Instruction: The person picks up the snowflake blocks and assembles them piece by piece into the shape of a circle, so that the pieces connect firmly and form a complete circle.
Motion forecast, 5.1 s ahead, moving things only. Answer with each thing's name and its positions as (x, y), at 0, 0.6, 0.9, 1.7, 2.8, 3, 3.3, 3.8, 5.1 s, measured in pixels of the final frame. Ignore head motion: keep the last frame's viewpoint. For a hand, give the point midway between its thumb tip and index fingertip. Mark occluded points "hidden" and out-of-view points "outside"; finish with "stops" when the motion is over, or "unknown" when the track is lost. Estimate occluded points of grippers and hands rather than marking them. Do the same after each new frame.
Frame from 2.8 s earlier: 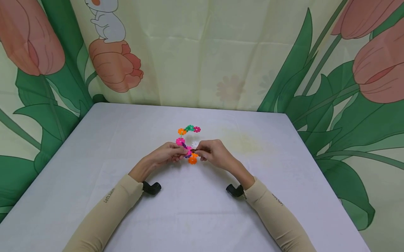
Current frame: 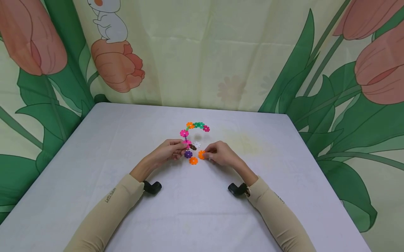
curved chain of colorful snowflake blocks: (186, 130) (186, 129) (186, 129) (186, 129) (187, 130) (188, 130) (188, 130) (188, 131) (194, 129)
orange snowflake block: (202, 155) (203, 150) (203, 149) (201, 150) (198, 152) (198, 152) (198, 153) (197, 154) (195, 151)

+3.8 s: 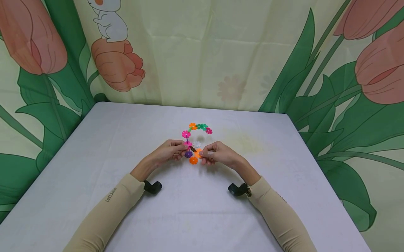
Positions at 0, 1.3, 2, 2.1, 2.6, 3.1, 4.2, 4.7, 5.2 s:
orange snowflake block: (198, 153) (195, 150) (190, 147) stops
orange snowflake block: (194, 160) (194, 160) (193, 160) (193, 160) (197, 161) (199, 161) (199, 153) (198, 151) (198, 150)

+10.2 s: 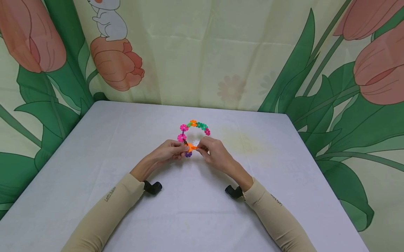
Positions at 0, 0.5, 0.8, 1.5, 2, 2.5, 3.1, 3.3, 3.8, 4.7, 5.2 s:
orange snowflake block: (190, 147) (189, 143) (184, 138) (184, 139) (185, 140) (186, 141) (187, 142) (187, 143) (188, 143) (188, 145) (186, 142)
orange snowflake block: (194, 148) (193, 145) (189, 142) (189, 142) (190, 143) (190, 144) stops
purple snowflake block: (188, 154) (188, 154) (188, 154) (191, 154) (197, 153) (197, 150) stops
left hand: (189, 152) (189, 146) (184, 142) (185, 142) (185, 142) (186, 143) (187, 145) (188, 145) (188, 146) stops

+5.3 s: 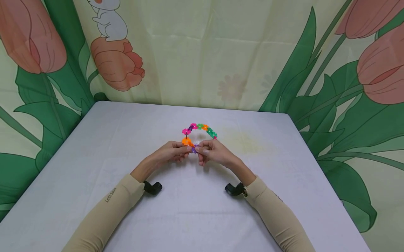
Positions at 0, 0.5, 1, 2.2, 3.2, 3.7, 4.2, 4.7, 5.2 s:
curved chain of colorful snowflake blocks: (197, 126) (199, 126) (187, 118) (188, 118) (190, 120) stops
orange snowflake block: (186, 141) (185, 140) (176, 132) (177, 131) (178, 133) stops
orange snowflake block: (191, 145) (189, 142) (180, 134) (180, 133) (182, 135) stops
purple snowflake block: (194, 149) (194, 149) (186, 139) (186, 139) (188, 141) stops
left hand: (192, 152) (193, 154) (186, 144) (186, 144) (188, 145) stops
right hand: (198, 153) (196, 153) (199, 147) (197, 149) (199, 145) stops

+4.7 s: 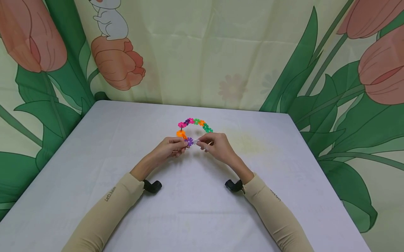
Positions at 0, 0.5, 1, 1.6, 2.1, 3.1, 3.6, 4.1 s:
purple snowflake block: (189, 141) (189, 142) (189, 144) (189, 142) (183, 136) (184, 137) stops
white snowflake block: (188, 147) (188, 147) (188, 147) (188, 147) (188, 147) (196, 153) (200, 150) (199, 146)
left hand: (189, 146) (189, 146) (189, 148) (189, 147) (183, 141) stops
right hand: (198, 144) (198, 145) (198, 146) (197, 145) (193, 148) (198, 154) (203, 154) (203, 149)

